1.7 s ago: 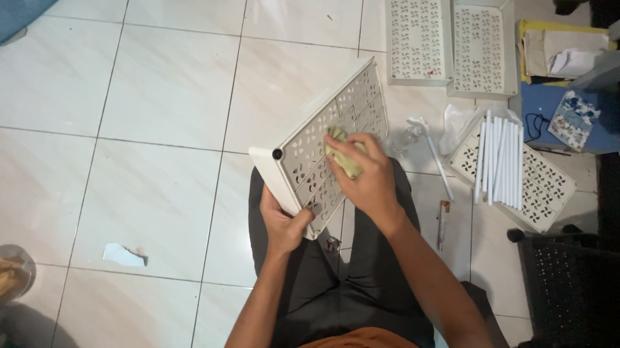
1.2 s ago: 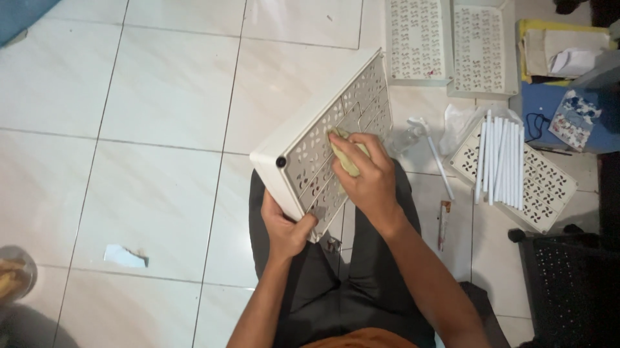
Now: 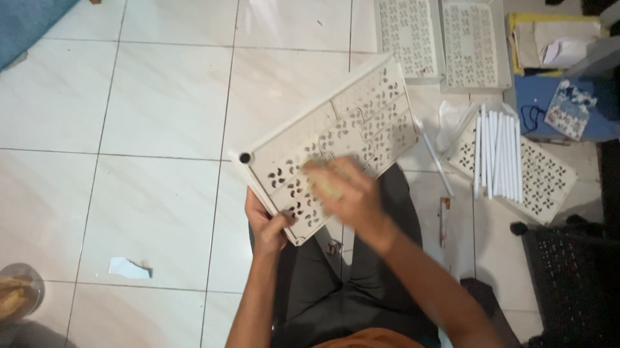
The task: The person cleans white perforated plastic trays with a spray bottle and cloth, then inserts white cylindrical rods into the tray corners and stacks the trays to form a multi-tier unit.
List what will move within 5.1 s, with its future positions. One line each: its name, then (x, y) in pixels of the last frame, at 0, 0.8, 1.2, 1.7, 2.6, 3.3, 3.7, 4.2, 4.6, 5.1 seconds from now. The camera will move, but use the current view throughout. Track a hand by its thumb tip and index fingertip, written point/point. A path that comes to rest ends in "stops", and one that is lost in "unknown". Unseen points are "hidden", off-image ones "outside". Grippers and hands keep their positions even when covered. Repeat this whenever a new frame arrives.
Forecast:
white perforated tray: (329, 150) (297, 138) (297, 126) (300, 131) (307, 120) (302, 119) (338, 144) (320, 170) (319, 123) (336, 97)
green cloth: (325, 180) (369, 180) (373, 156) (366, 165) (317, 215) (335, 206) (326, 210) (387, 136) (440, 177) (426, 175)
white rod: (437, 162) (437, 162) (437, 162) (437, 162) (437, 162) (437, 162) (437, 162) (437, 162) (437, 162) (443, 132)
left hand: (283, 217)/(269, 172) (265, 217)/(243, 179) (262, 222)/(241, 175) (266, 223)/(246, 179) (271, 212)/(245, 168) (283, 213)/(260, 177) (305, 223)/(301, 208) (309, 239)/(299, 240) (290, 185)/(295, 177) (302, 143)/(311, 141)
right hand: (316, 182)/(311, 170) (357, 178)/(355, 162) (369, 154)/(367, 141) (362, 163)/(361, 156) (311, 227)/(307, 218) (338, 197)/(342, 187) (323, 220)/(326, 203) (390, 110)/(393, 107) (448, 157)/(453, 157) (432, 157)/(434, 149)

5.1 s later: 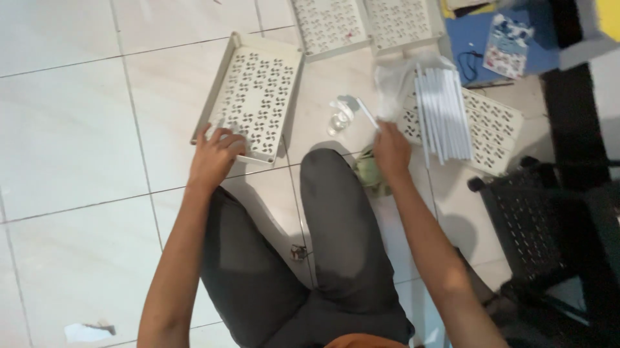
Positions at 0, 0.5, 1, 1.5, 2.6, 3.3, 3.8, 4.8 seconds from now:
white perforated tray: (252, 99) (254, 89) (231, 122) (231, 122) (258, 85) (261, 72) (269, 84) (248, 96)
white rod: (374, 122) (362, 114) (362, 104) (209, 246) (202, 134) (195, 119) (186, 142) (163, 120)
left hand: (234, 154)/(243, 150) (246, 153)/(250, 152) (253, 141)/(248, 121) (248, 255)/(240, 228) (239, 140)/(219, 138) (241, 144)/(219, 136) (238, 145)/(228, 135) (256, 160)/(258, 148)
right hand: (379, 133)/(381, 124) (374, 130)/(377, 126) (391, 91)/(390, 77) (268, 198)/(262, 168) (236, 130)/(234, 129) (211, 132)/(206, 125) (192, 158)/(189, 153) (396, 123)/(393, 117)

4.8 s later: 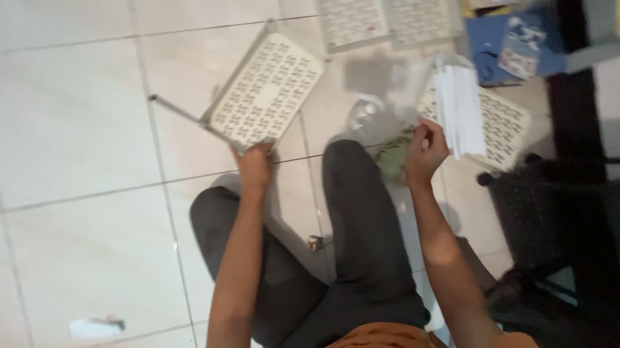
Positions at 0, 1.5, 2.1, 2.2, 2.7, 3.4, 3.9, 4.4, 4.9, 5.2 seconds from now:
white perforated tray: (265, 91) (272, 94) (274, 96) (273, 96) (274, 98) (275, 100) (286, 97) (271, 92) (265, 85) (255, 101)
white rod: (178, 110) (199, 105) (199, 105) (199, 105) (199, 105) (199, 105) (199, 105) (180, 84) (172, 76) (155, 74)
white rod: hidden (315, 138) (309, 142) (311, 141) (306, 140) (268, 156) (269, 153) (241, 145) (234, 141) (195, 151)
white rod: hidden (433, 124) (433, 124) (433, 124) (433, 124) (433, 124) (433, 124) (435, 103) (408, 78) (415, 89)
left hand: (270, 156)/(272, 144) (254, 152)/(231, 140) (255, 152)/(232, 141) (255, 153)/(231, 141) (256, 153)/(232, 142) (253, 156)/(232, 144) (267, 161)/(255, 145) (256, 157)/(250, 145) (264, 147)/(255, 136) (257, 162)/(240, 138)
right hand: (419, 127)/(417, 122) (312, 134)/(312, 131) (314, 129)/(312, 131) (317, 127)/(315, 129) (311, 126)/(309, 127) (248, 161)/(252, 155) (411, 126)/(411, 124) (428, 137)/(433, 131) (398, 124)/(386, 115) (385, 137)/(386, 119)

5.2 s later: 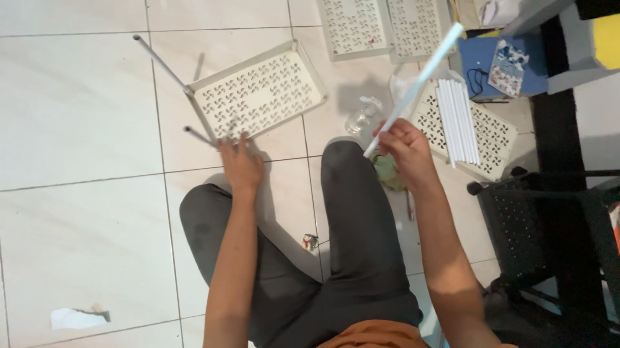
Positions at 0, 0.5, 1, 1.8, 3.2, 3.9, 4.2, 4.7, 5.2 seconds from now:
white perforated tray: (258, 97) (239, 113) (239, 113) (238, 112) (235, 121) (237, 123) (237, 123) (237, 118) (238, 131)
white rod: (162, 64) (136, 68) (135, 57) stops
white rod: (201, 137) (158, 150) (140, 147) stops
white rod: (413, 91) (356, 123) (337, 118) (312, 117) (306, 149) stops
white rod: (446, 126) (446, 126) (446, 126) (446, 126) (329, 94) (319, 86) (304, 79) (298, 68) (297, 82)
left hand: (256, 156)/(241, 132) (260, 145)/(257, 139) (264, 146)/(258, 142) (263, 145)/(257, 141) (273, 152)/(269, 135) (274, 152)/(271, 135) (274, 153)/(270, 136) (272, 146)/(268, 129) (274, 160)/(270, 143)
right hand: (383, 134)/(384, 118) (328, 123)/(327, 121) (317, 111)/(316, 120) (295, 123)/(300, 115) (341, 101)/(344, 94) (331, 90)/(333, 85) (311, 64)/(310, 67) (305, 50)/(303, 48) (294, 73)/(296, 64)

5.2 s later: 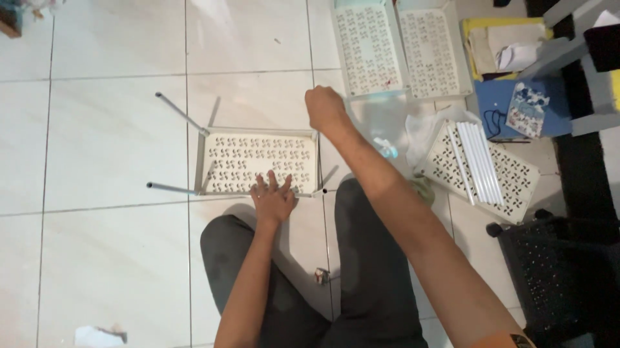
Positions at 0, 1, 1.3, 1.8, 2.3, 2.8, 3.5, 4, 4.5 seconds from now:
white rod: (172, 189) (172, 189) (172, 189) (172, 189) (194, 181) (181, 181) (181, 182) (182, 183) (189, 179)
white rod: (315, 121) (321, 108) (321, 108) (321, 108) hidden hidden hidden hidden hidden
white perforated tray with pink stain: (369, 49) (364, 50) (364, 24) (355, 32) (234, 145) (246, 136) (254, 129) (259, 127) (256, 133)
left hand: (290, 191)/(288, 175) (290, 182)/(289, 166) (296, 186)/(286, 160) (140, 178)/(135, 154) (170, 168)/(186, 152) (139, 174)/(186, 179) (142, 167)/(183, 179) (142, 171)/(185, 181) (154, 162)/(192, 176)
right hand: (312, 113)/(315, 105) (348, 103)/(354, 101) (372, 66)/(377, 64) (391, 131)/(400, 124) (334, 192)/(335, 186) (340, 188)/(342, 181) (346, 181)/(346, 172) stops

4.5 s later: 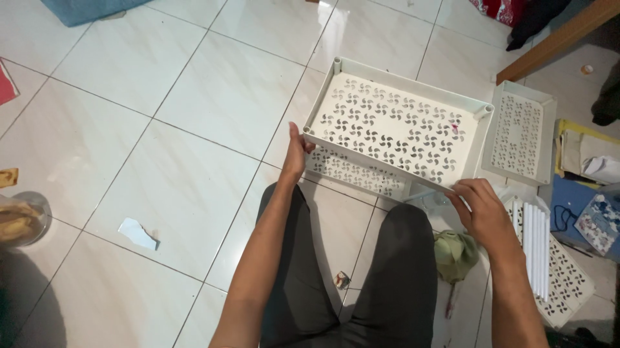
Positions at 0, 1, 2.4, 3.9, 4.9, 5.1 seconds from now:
white perforated tray: (358, 172) (358, 172) (353, 150) (367, 152) (344, 165) (343, 163)
white rod: (307, 146) (306, 149) (288, 117) hidden hidden hidden
white rod: (422, 195) (428, 186) (346, 198) (296, 148) hidden hidden
white rod: hidden hidden hidden (356, 190) (283, 153) (284, 152)
white perforated tray with pink stain: (395, 125) (384, 114) (340, 113) (367, 105) (341, 118) (342, 115)
left hand: (290, 122)/(304, 147) (295, 120)/(304, 123) (340, 158)/(308, 136) (373, 173)/(373, 148) (411, 173)/(409, 163) (412, 172)/(408, 163)
right hand: (449, 196)/(455, 188) (444, 186)/(443, 182) (366, 199)/(360, 190) (353, 189)/(349, 172) (399, 179)/(403, 169) (395, 177)/(398, 169)

